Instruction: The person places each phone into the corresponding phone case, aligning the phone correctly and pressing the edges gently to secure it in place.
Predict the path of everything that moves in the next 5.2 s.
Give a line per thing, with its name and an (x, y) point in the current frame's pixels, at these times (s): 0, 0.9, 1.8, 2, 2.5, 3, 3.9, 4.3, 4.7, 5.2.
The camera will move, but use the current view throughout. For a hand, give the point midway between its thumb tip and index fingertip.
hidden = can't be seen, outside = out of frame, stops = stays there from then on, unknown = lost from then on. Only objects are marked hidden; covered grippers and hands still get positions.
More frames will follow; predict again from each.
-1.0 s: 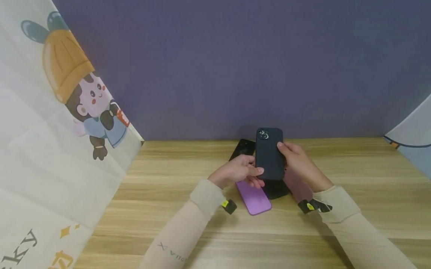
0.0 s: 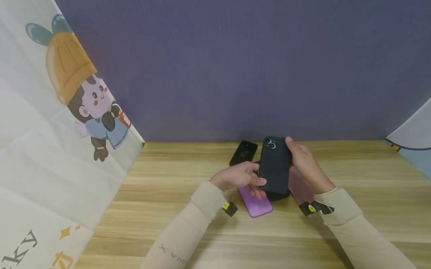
phone in a dark navy case: (275, 164) (275, 165) (272, 167) (271, 168) (269, 172) (267, 174) (265, 178) stops
left hand: (270, 184) (271, 184) (268, 177) (266, 166) (260, 152) (260, 153) stops
right hand: (287, 146) (290, 148) (284, 149) (283, 150) (277, 153) (273, 155) stops

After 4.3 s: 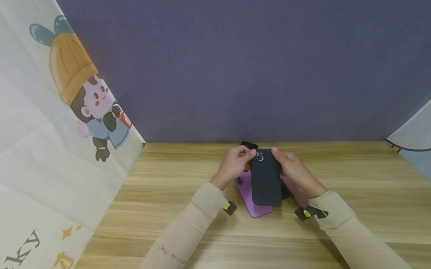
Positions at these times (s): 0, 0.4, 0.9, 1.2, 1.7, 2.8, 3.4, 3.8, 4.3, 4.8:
phone in a dark navy case: (266, 177) (266, 177) (267, 177) (267, 177) (268, 177) (265, 171) (259, 166) (262, 164) (266, 156) (268, 154)
left hand: (257, 155) (257, 155) (258, 155) (258, 155) (258, 154) (253, 151) (247, 147) (250, 147) (261, 159) (263, 171)
right hand: (273, 157) (273, 157) (272, 157) (272, 156) (271, 155) (268, 156) (264, 165) (265, 162) (272, 154) (274, 153)

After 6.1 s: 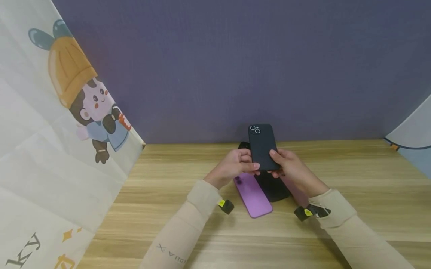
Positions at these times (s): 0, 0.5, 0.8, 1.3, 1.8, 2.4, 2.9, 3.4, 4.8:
phone in a dark navy case: (263, 147) (264, 147) (265, 147) (264, 146) (260, 154) (260, 158) (261, 160) (260, 161) (280, 151)
left hand: (262, 164) (262, 164) (263, 164) (261, 158) (255, 155) (254, 157) (254, 160) stops
right hand: (271, 155) (271, 154) (274, 151) (273, 151) (267, 159) (268, 158) (268, 160) (268, 162) (290, 150)

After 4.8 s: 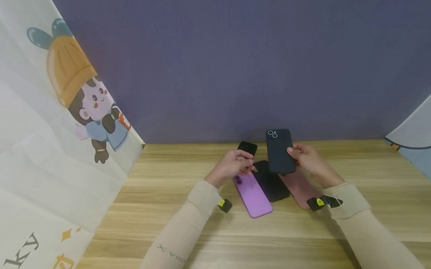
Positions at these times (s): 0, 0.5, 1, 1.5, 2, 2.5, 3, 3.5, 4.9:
phone in a dark navy case: (281, 151) (309, 150) (311, 160) (315, 160) (314, 161) (313, 162) (311, 162) (309, 162) (308, 163)
purple phone: (253, 195) (253, 195) (253, 195) (253, 195) (253, 195) (253, 195) (253, 195) (250, 194) (243, 195)
left hand: (256, 161) (255, 160) (253, 161) (251, 161) (250, 171) (255, 182) (256, 186) (255, 190) (250, 186)
right hand: (290, 150) (320, 149) (322, 162) (324, 163) (324, 163) (324, 164) (323, 159) (320, 164) (317, 167)

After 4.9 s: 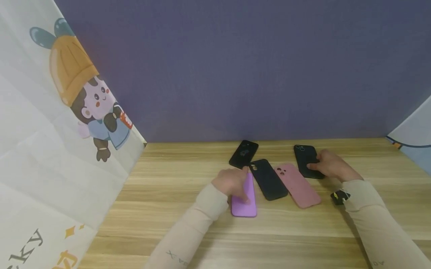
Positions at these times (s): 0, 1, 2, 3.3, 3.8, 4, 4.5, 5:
left hand: (250, 184) (251, 187) (249, 187) (245, 187) (243, 181) (243, 178) (240, 178) (240, 172)
right hand: (318, 165) (298, 179) (296, 183) (293, 175) (293, 175) (294, 175) (298, 175) (299, 167)

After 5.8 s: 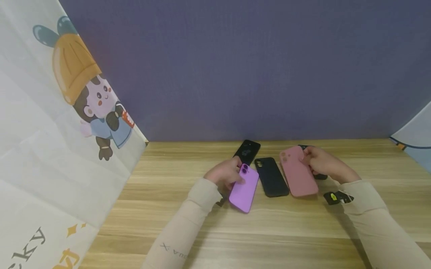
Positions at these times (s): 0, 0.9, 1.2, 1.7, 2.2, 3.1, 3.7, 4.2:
purple phone: (244, 188) (243, 188) (243, 187) (244, 182) (248, 173) (250, 160) (254, 150) (255, 139)
pink phone case: (298, 171) (297, 168) (296, 167) (296, 166) (295, 164) (296, 162) (295, 149) (291, 135)
left hand: (245, 177) (245, 184) (243, 182) (243, 177) (245, 168) (244, 156) (248, 146) (250, 135)
right hand: (306, 159) (304, 155) (304, 154) (304, 153) (304, 153) (305, 151) (302, 138) (298, 124)

